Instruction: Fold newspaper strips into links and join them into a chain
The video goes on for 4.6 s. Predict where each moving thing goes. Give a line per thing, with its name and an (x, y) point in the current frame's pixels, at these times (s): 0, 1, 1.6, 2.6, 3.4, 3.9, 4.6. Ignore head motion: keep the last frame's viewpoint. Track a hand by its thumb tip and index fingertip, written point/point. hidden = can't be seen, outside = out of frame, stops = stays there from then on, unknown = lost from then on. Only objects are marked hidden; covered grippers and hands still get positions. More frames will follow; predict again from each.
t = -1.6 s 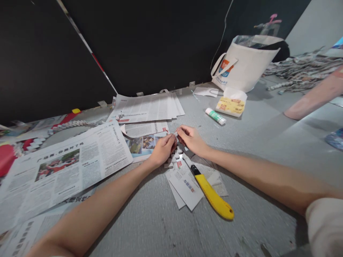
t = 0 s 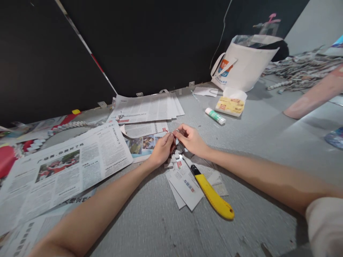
right hand: (173, 131)/(177, 135) (171, 136)/(169, 133) (172, 134)/(170, 133) (170, 136)/(173, 135) (171, 135)/(176, 139) (174, 131)/(179, 139) (174, 131)/(181, 143)

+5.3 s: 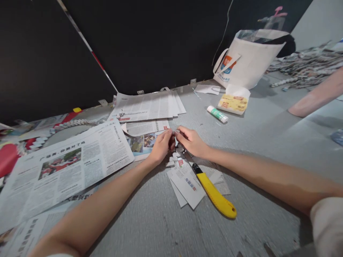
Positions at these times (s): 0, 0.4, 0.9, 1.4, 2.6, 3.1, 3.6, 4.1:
left hand: (173, 128)/(172, 141) (175, 129)/(173, 139) (177, 130)/(173, 141) (166, 125)/(170, 137) (171, 129)/(172, 139) (178, 136)/(178, 141) (176, 134)/(178, 140) (177, 132)/(174, 141)
right hand: (174, 133)/(180, 139) (174, 133)/(182, 142) (174, 133)/(181, 144) (172, 138)/(178, 149) (172, 146)/(180, 152) (175, 142)/(179, 148) (177, 137)/(182, 146) (177, 138)/(180, 146)

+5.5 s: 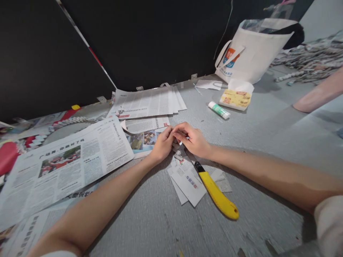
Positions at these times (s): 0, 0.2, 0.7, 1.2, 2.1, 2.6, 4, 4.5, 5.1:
folded newspaper link chain: (177, 148) (177, 149) (174, 149) (172, 149) (172, 150) (175, 139) (173, 139) stops
left hand: (177, 129)/(177, 136) (178, 130)/(176, 137) (176, 128)/(174, 138) (171, 124)/(171, 134) (170, 124)/(172, 134) (175, 126)/(175, 130) (169, 126)/(171, 126) (169, 126)/(171, 127) (172, 126)/(174, 129)
right hand: (174, 135)/(174, 134) (174, 135)/(175, 134) (175, 132)/(176, 132) (174, 133)/(175, 134) (171, 140)/(175, 142) (176, 126)/(179, 130) (179, 123)/(179, 132) (178, 125)/(178, 132) (174, 129)/(177, 129)

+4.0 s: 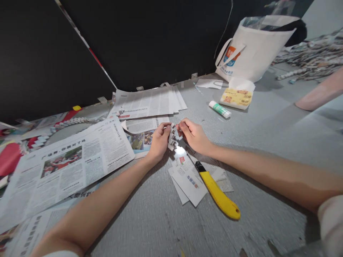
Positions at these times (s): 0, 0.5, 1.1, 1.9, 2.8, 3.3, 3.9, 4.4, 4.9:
right hand: (180, 123)/(179, 132) (178, 125)/(179, 131) (175, 129)/(177, 129) (175, 129)/(178, 131) (176, 130)/(182, 132) (175, 125)/(182, 132) (177, 125)/(182, 133) (177, 126)/(182, 134) (174, 129)/(181, 135)

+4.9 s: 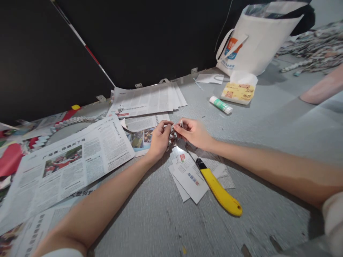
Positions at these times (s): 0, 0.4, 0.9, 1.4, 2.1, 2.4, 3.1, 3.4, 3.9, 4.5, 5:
right hand: (173, 126)/(181, 133) (174, 125)/(173, 128) (178, 121)/(179, 128) (176, 123)/(179, 131) (177, 121)/(179, 128) (176, 120)/(178, 127) (179, 118)/(176, 128) (175, 121)/(175, 126) (176, 122)/(179, 126) (174, 122)/(181, 131) (174, 122)/(177, 128)

